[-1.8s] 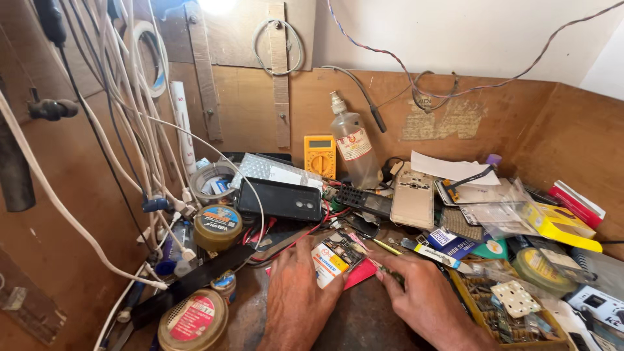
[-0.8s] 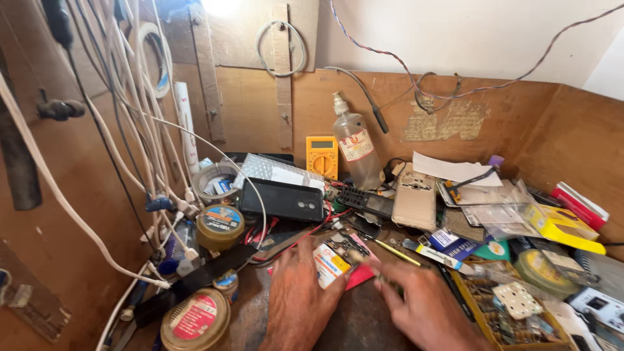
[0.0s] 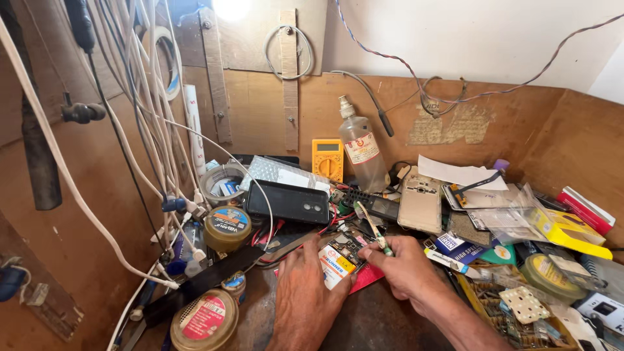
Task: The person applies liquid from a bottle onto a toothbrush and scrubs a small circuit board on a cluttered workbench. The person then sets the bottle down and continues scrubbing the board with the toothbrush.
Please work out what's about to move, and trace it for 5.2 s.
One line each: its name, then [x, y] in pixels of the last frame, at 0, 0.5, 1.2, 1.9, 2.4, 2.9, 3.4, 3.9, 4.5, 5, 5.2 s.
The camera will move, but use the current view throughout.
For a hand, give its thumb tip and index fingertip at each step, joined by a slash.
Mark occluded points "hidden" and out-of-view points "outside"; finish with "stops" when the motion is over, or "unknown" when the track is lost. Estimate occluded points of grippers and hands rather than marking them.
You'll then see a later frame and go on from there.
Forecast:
green and white toothbrush: [377, 235] [372, 236] [368, 232] [375, 227] [380, 249] [370, 260] [391, 255] [376, 273] [391, 275] [383, 276] [372, 272]
left hand: [352, 280]/[318, 235] [352, 281]/[318, 236] [355, 284]/[321, 235] [356, 283]/[320, 234] [355, 281]/[318, 233] [349, 282]/[326, 231] [347, 284]/[342, 238] [347, 283]/[344, 244] [346, 281]/[344, 245] [346, 284]/[333, 235] [349, 285]/[330, 231]
right hand: [364, 253]/[364, 257] [359, 254]/[357, 258] [358, 252]/[365, 256] [364, 249]/[366, 254] [368, 266]/[367, 250] [369, 276]/[366, 258] [382, 267]/[381, 254] [382, 284]/[371, 265] [387, 278]/[379, 265] [375, 281]/[369, 266] [376, 280]/[366, 263]

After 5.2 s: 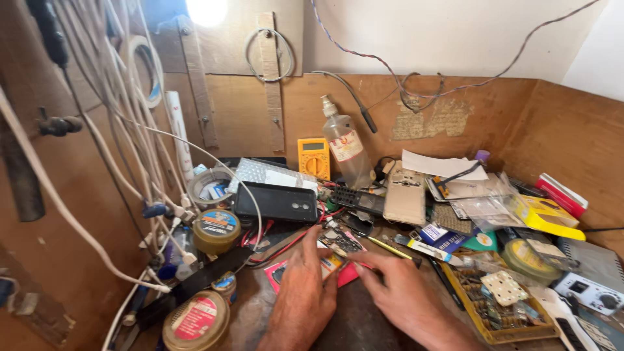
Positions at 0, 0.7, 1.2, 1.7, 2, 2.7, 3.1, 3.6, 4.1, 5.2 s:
green and white toothbrush: [357, 263] [378, 260] [372, 262] [372, 257] [369, 260] [368, 258] [373, 260] [373, 260] [366, 262] [367, 254]
left hand: [335, 277]/[315, 226] [331, 276]/[325, 230] [329, 275]/[330, 238] [328, 275]/[328, 242] [329, 275]/[327, 240] [328, 269]/[326, 245] [321, 276]/[326, 232] [330, 275]/[330, 238] [331, 273]/[331, 244] [327, 272]/[327, 256]
right hand: [360, 270]/[352, 255] [382, 268]/[376, 253] [373, 270]/[368, 254] [363, 266]/[358, 253] [363, 267]/[358, 253] [363, 263]/[359, 250] [373, 266]/[369, 255] [370, 270]/[367, 255] [366, 268]/[361, 252] [363, 263]/[361, 251]

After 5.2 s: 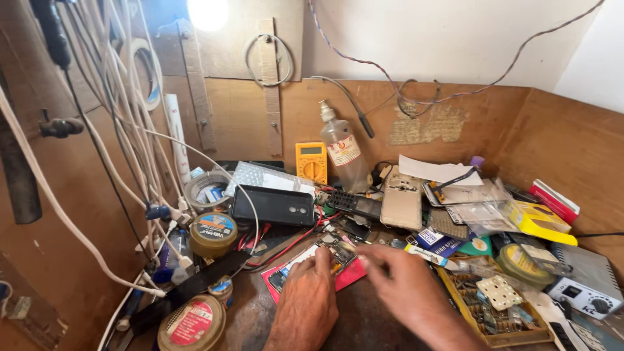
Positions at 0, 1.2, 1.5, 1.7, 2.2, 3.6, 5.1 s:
green and white toothbrush: [367, 260] [365, 266] [382, 260] [385, 262] [388, 263] [362, 272] [379, 263]
left hand: [327, 278]/[327, 262] [331, 278]/[325, 256] [331, 277]/[328, 252] [327, 283]/[331, 251] [327, 292]/[343, 237] [322, 289]/[329, 251] [324, 287]/[332, 257]
right hand: [363, 270]/[361, 258] [361, 270]/[358, 256] [378, 267]/[375, 259] [383, 268]/[380, 255] [389, 272]/[387, 255] [361, 276]/[356, 258] [376, 271]/[371, 261]

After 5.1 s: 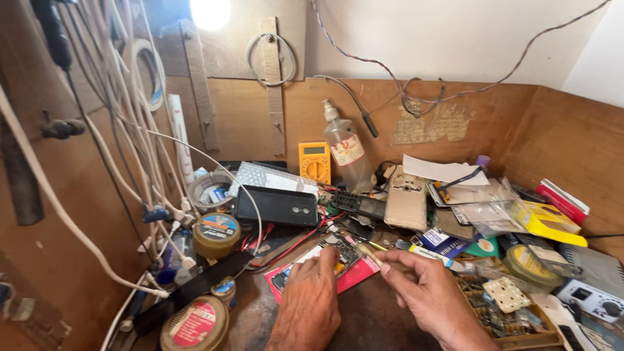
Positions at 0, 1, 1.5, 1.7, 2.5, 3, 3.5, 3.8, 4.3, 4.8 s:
green and white toothbrush: [380, 263] [382, 269] [371, 262] [363, 278] [367, 275] [378, 275] [374, 264] [366, 275] [373, 269] [365, 259]
left hand: [325, 288]/[332, 257] [326, 289]/[332, 266] [325, 290]/[332, 269] [328, 289]/[333, 271] [326, 290]/[330, 269] stops
right hand: [377, 271]/[372, 261] [375, 274]/[370, 260] [370, 271]/[367, 262] [361, 271]/[357, 260] [367, 280]/[363, 263] [368, 276]/[363, 259] [367, 267]/[362, 257] [361, 277]/[359, 266] [360, 270]/[357, 257] [370, 270]/[369, 260]

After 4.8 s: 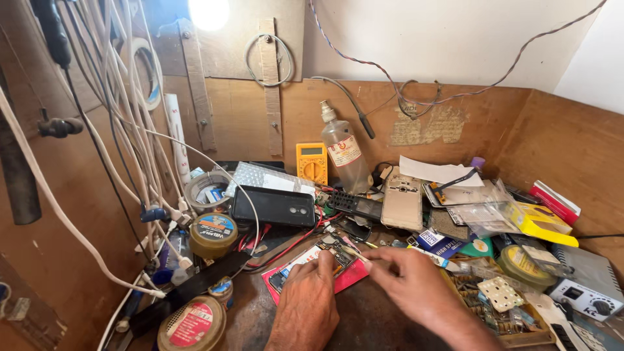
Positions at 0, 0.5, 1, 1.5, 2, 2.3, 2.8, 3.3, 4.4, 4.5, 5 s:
green and white toothbrush: [366, 260] [368, 259] [373, 262] [385, 248] [360, 257] [364, 257] [349, 267] [358, 252] [341, 232] stops
left hand: [323, 289]/[328, 269] [325, 290]/[329, 267] [324, 289]/[331, 270] [323, 287]/[328, 269] [334, 281]/[319, 248] [335, 281]/[308, 245] [336, 282]/[305, 242] [337, 280]/[305, 238] [336, 288]/[310, 239] stops
right hand: [370, 271]/[369, 262] [366, 269]/[364, 256] [373, 267]/[368, 253] [368, 257]/[370, 251] [355, 265]/[351, 254] [356, 266]/[351, 256] [356, 278]/[352, 256] [359, 271]/[356, 252] [338, 245]/[339, 246] [337, 245]/[337, 245] [334, 243]/[333, 245]

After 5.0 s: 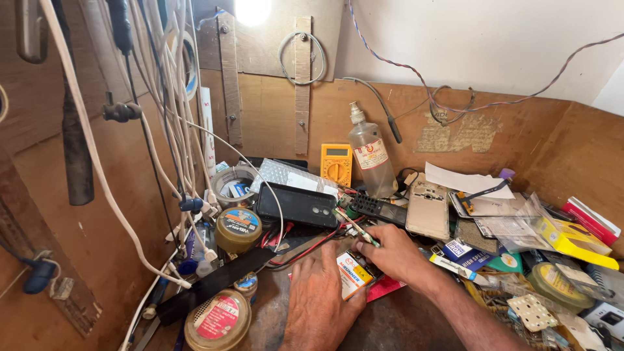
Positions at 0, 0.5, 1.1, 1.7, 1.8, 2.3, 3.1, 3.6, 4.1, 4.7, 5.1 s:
green and white toothbrush: [363, 232] [356, 228] [362, 224] [398, 236] [397, 238] [395, 240] [393, 240] [382, 249] [384, 256] [370, 258] [366, 256]
left hand: [361, 289]/[336, 241] [361, 290]/[336, 239] [364, 291]/[335, 240] [370, 287]/[343, 233] [371, 288]/[348, 229] [367, 294]/[363, 237] [367, 290]/[356, 240] [365, 289]/[348, 256] stops
right hand: [356, 245]/[354, 247] [353, 244]/[353, 251] [358, 241]/[363, 249] [389, 246]/[384, 245] [388, 246]/[384, 245] [389, 248]/[385, 246] [386, 246]/[386, 248] [389, 252]/[382, 241] [382, 251]/[375, 244] [370, 259]/[366, 252] [373, 260]/[368, 251]

